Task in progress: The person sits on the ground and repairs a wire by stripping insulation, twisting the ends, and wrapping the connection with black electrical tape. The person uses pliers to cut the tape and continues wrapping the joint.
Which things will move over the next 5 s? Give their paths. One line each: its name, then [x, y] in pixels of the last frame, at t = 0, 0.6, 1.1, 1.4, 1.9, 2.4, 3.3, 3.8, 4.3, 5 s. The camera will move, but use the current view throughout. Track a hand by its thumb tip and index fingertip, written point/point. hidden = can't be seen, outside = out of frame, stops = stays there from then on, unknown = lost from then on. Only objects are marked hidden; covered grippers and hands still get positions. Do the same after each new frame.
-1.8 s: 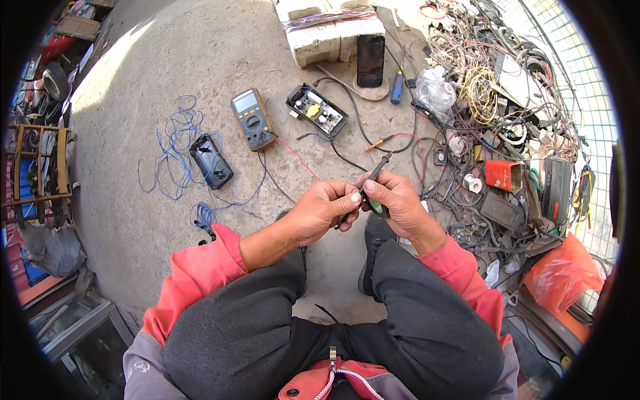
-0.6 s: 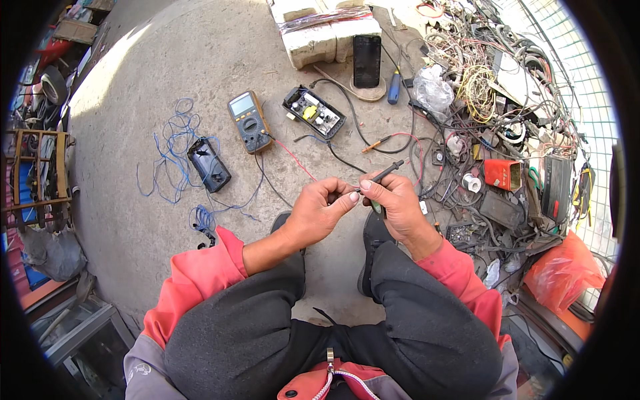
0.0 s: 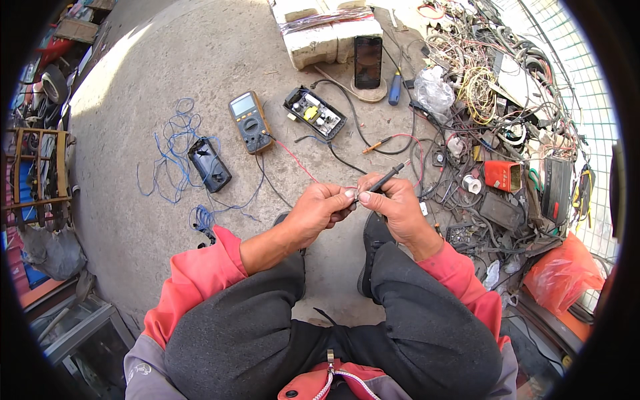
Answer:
left hand: [353, 190]/[355, 206] [353, 194]/[353, 212] [353, 196]/[349, 215] [354, 197]/[351, 216] [355, 199]/[350, 218] [356, 198]/[351, 217] [353, 193]/[352, 213] [355, 193]/[356, 201] [357, 203]/[354, 204] [360, 203]/[354, 209]

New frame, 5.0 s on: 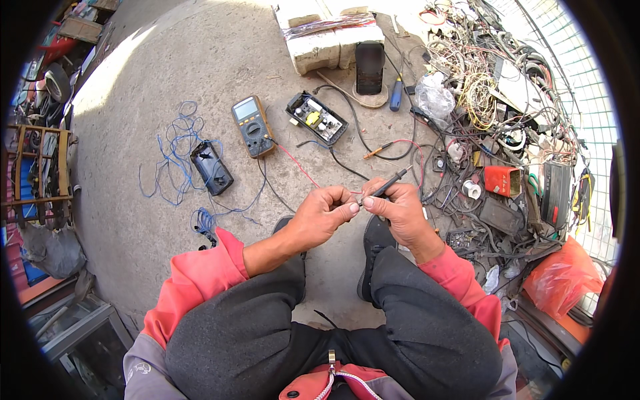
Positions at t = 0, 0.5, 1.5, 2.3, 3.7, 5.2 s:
roll of black electrical tape with green core: hidden hidden [387, 214] [390, 210] [405, 208] [388, 241]
left hand: [360, 207]/[354, 213] [362, 201]/[359, 217] [357, 201]/[359, 215] [359, 204]/[359, 216] [357, 228]/[361, 220] [328, 222]/[334, 215]
right hand: [366, 203]/[366, 199] [368, 202]/[367, 199] [374, 195]/[372, 193] [377, 192]/[376, 191] [398, 186]/[394, 182] [377, 220]/[372, 224]

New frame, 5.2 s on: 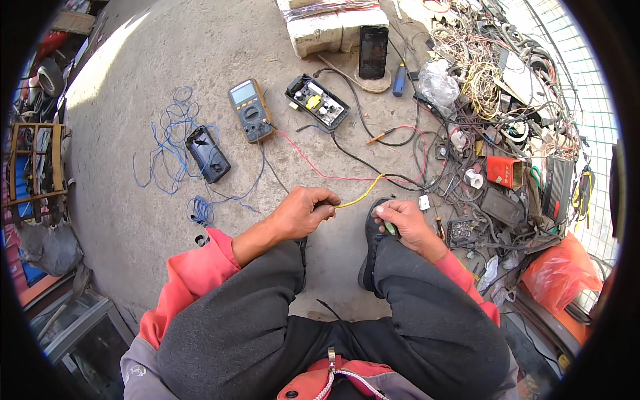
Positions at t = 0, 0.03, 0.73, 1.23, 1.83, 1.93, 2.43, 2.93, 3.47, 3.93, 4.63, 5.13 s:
black multimeter probe lead with yellow taped section: [364, 195] [364, 195] [370, 185] [373, 182] [375, 182] [376, 182] [375, 182] [368, 182] [363, 178] [361, 177] [353, 179] [356, 185]
roll of black electrical tape with green core: [391, 229] [387, 230] [375, 213] [367, 214] [366, 215] [366, 214] [366, 212] [374, 215] [458, 230] stops
strip of yellow tape: hidden hidden [336, 201] [337, 204] [341, 203] [331, 198] [330, 178] [326, 179] [319, 173] [314, 173] [311, 173] [315, 184]
left hand: [330, 209]/[336, 203] [330, 209]/[337, 202] [330, 197]/[342, 187] [330, 203]/[345, 187] [337, 197]/[343, 188] [338, 192]/[341, 187] [332, 174]/[334, 180] [327, 177]/[330, 179] [321, 171]/[322, 172] [316, 171]/[317, 172] [314, 170]/[314, 173] [315, 183]/[317, 184]
right hand: [380, 207]/[374, 211] [374, 210]/[368, 214] [366, 186]/[360, 194] [356, 189]/[352, 197] [357, 185]/[350, 194] [358, 185]/[351, 194] [359, 184]/[349, 193] [367, 222]/[375, 204] [450, 226]/[467, 221] [461, 227]/[470, 227] [420, 303]/[418, 302] [421, 255]/[418, 255]

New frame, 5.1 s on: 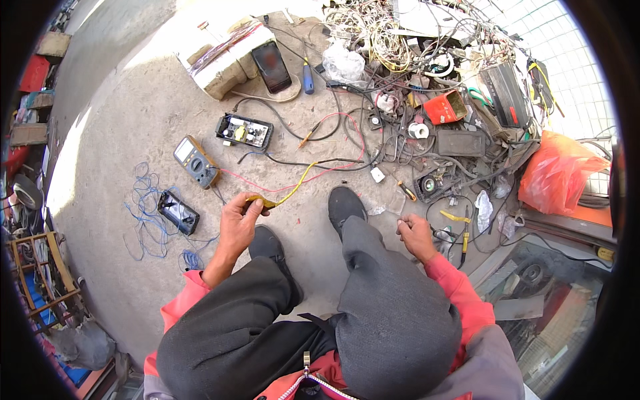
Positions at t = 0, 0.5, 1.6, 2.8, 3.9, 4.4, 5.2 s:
black multimeter probe lead with yellow taped section: [297, 187] [299, 190] [297, 186] [291, 181] [287, 179] stops
metal scissors: [399, 148] [399, 148] [402, 152] [347, 166] [289, 187] stops
right hand: [400, 223]/[398, 225] [396, 172]/[399, 169] [399, 147]/[403, 151] [346, 192]/[349, 169] [311, 213]/[305, 170] [307, 219]/[305, 175] [307, 217]/[306, 175]

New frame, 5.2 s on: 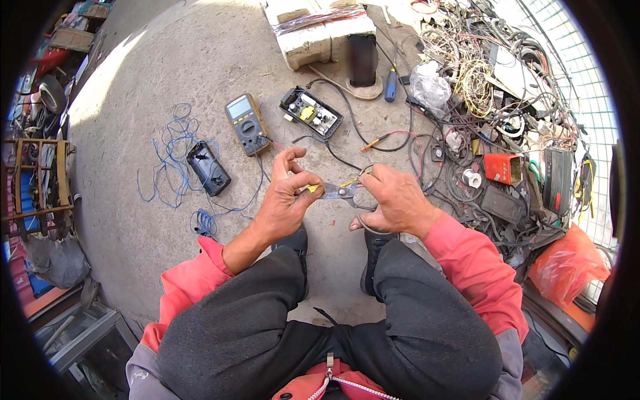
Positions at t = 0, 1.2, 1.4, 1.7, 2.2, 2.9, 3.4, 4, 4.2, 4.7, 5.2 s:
black multimeter probe lead with yellow taped section: [348, 183] [346, 178] [345, 174] [342, 175] [341, 175] [343, 173] [335, 172] [335, 171] [336, 171] [338, 173] [338, 176]
metal scissors: [345, 193] [341, 190] [343, 186] [340, 187] [334, 189] [339, 190] [391, 189] hidden hidden hidden hidden
strip of yellow tape: [314, 188] [310, 179] [308, 176] [307, 175] [308, 178] [308, 177] [305, 176] [316, 189] [320, 193] [329, 196] [331, 200]
left hand: [322, 194]/[323, 186] [315, 182]/[315, 178] [311, 175]/[312, 174] [312, 176]/[313, 177] [315, 182]/[316, 178] [314, 181]/[315, 176] [309, 178]/[310, 178] [320, 193]/[319, 190] [325, 199]/[321, 194] [331, 209]/[322, 199] [331, 213]/[324, 203]
right hand: [355, 228]/[368, 186] [346, 227]/[363, 182] [350, 224]/[364, 177] [349, 226]/[362, 175] [342, 226]/[360, 182] [345, 225]/[367, 190] [380, 216]/[407, 197] [417, 275]/[424, 274] [408, 256]/[412, 254] [341, 229]/[342, 211] [335, 222]/[336, 215]

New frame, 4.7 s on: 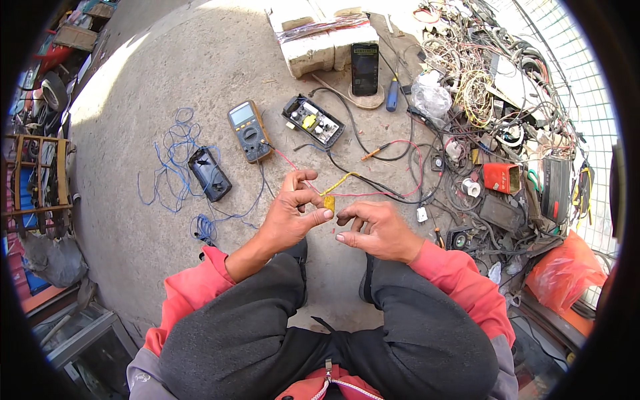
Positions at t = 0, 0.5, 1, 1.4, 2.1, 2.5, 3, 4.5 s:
black multimeter probe lead with yellow taped section: [339, 182] [339, 186] [339, 186] [338, 187] [350, 195] [352, 196] [347, 196] [336, 194]
strip of yellow tape: [329, 204] [331, 209] [333, 211] [327, 220] [316, 235] stops
left hand: [331, 218]/[322, 208] [332, 222]/[324, 212] [334, 227]/[325, 216] [313, 192]/[316, 182] [324, 203]/[323, 198] [328, 214]/[324, 209] [321, 211]/[316, 209] [312, 206]/[304, 207]
right hand: [342, 237]/[342, 220] [335, 231]/[336, 224] [337, 226]/[339, 225] [345, 253]/[352, 249] [346, 194]/[343, 206] [345, 196]/[346, 207] [344, 195]/[343, 209] [435, 227]/[438, 227]

